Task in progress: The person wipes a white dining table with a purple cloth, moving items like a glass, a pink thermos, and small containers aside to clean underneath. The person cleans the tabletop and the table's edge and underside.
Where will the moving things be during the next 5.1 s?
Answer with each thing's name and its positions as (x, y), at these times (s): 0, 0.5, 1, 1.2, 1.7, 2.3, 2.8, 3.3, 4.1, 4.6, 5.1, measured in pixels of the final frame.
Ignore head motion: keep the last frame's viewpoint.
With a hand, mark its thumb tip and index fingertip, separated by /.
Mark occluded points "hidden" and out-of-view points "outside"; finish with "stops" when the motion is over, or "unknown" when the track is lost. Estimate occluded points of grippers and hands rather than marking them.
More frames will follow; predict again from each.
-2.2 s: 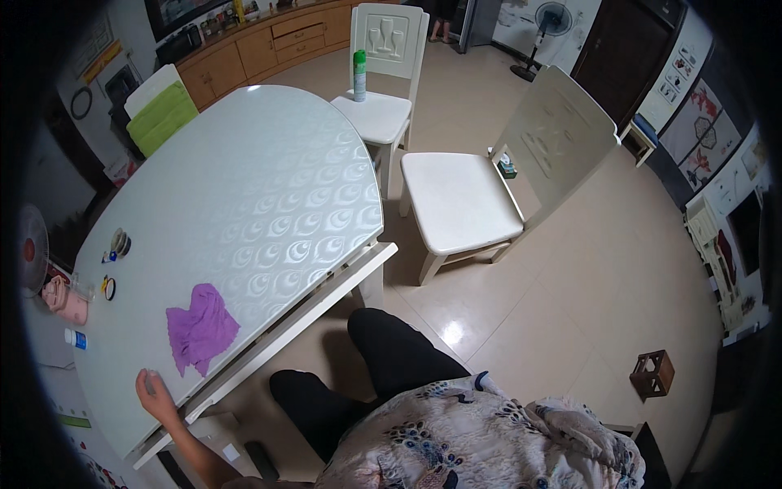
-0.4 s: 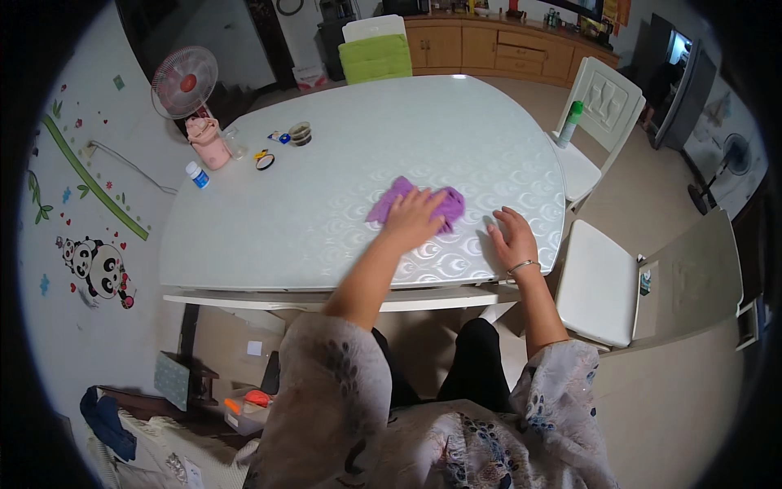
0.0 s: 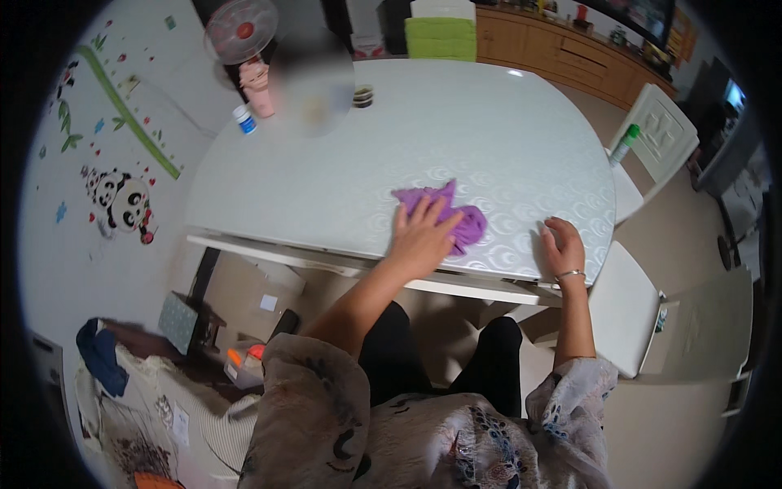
purple cloth: (442, 216) (433, 233) (269, 221) (270, 202) (371, 179) (305, 197) (298, 163) (406, 141) (343, 209) (314, 220) (372, 227)
left hand: (447, 239)/(454, 212) (430, 260)/(432, 232) (279, 227)/(269, 210) (288, 206)/(276, 190) (395, 197)/(384, 168) (319, 208)/(309, 184) (317, 163)/(303, 150) (429, 150)/(418, 130) (365, 229)/(354, 199) (316, 241)/(310, 223) (355, 256)/(361, 231)

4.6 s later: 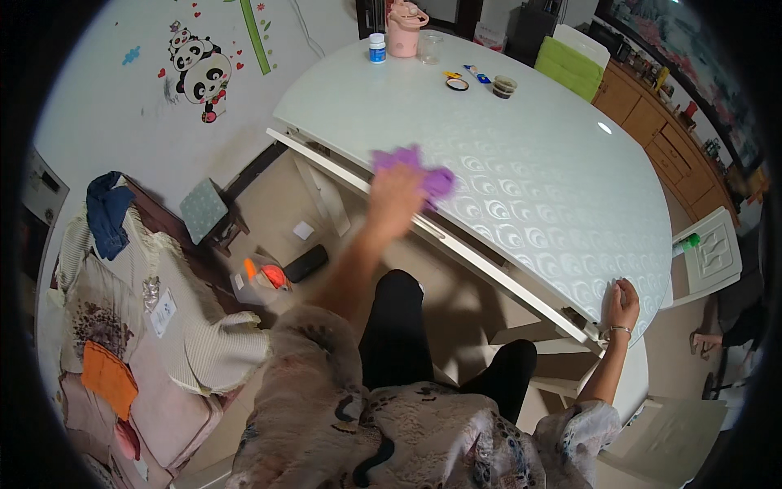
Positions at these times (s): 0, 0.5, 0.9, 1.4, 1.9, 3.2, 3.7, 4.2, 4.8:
purple cloth: (414, 175) (462, 207) (384, 162) (387, 164) (379, 213) (453, 299) (475, 271) (475, 275) (488, 331)
white folding table leaf: (426, 229) (426, 229) (426, 229) (426, 229) (429, 235) (450, 260) stops
left hand: (422, 195)/(422, 176) (453, 228)/(474, 208) (383, 187)/(398, 162) (384, 188)/(398, 162) (385, 231)/(393, 206) (448, 286)/(449, 279) (474, 286)/(484, 263) (460, 278)/(475, 261) (495, 319)/(504, 315)
right hand: (617, 287)/(619, 282) (617, 287)/(620, 282) (615, 289)/(619, 282) (616, 287)/(620, 281) (613, 284)/(618, 279) (609, 284)/(614, 279) (628, 298)/(630, 290) (619, 309)/(624, 302) (517, 327)/(522, 311)

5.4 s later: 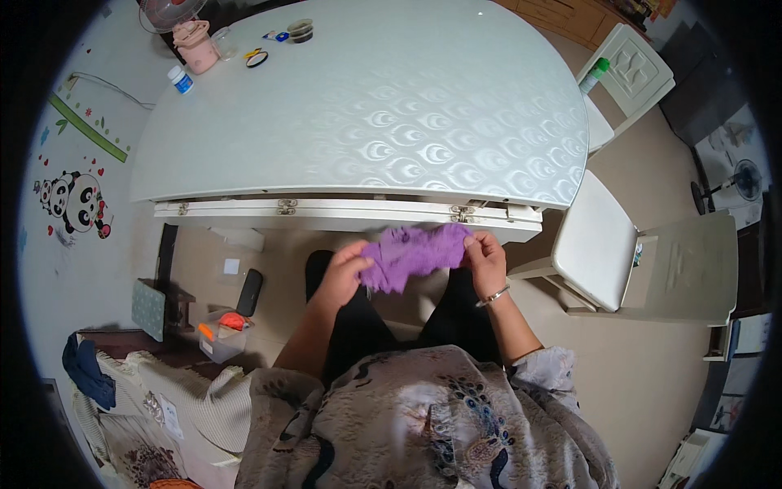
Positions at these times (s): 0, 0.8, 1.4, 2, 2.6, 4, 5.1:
purple cloth: (413, 254) (402, 224) (413, 214) (394, 215) (391, 214) (348, 223) (401, 244)
left hand: (371, 258)/(379, 247) (402, 254)/(401, 223) (402, 236)/(406, 213) (378, 227)/(389, 210) (394, 243)/(396, 214) (339, 240)/(341, 222) (372, 247)/(374, 216)
right hand: (465, 238)/(465, 239) (421, 247)/(417, 213) (416, 236)/(420, 208) (406, 232)/(404, 208) (423, 241)/(417, 209) (379, 245)/(372, 216) (415, 276)/(424, 249)

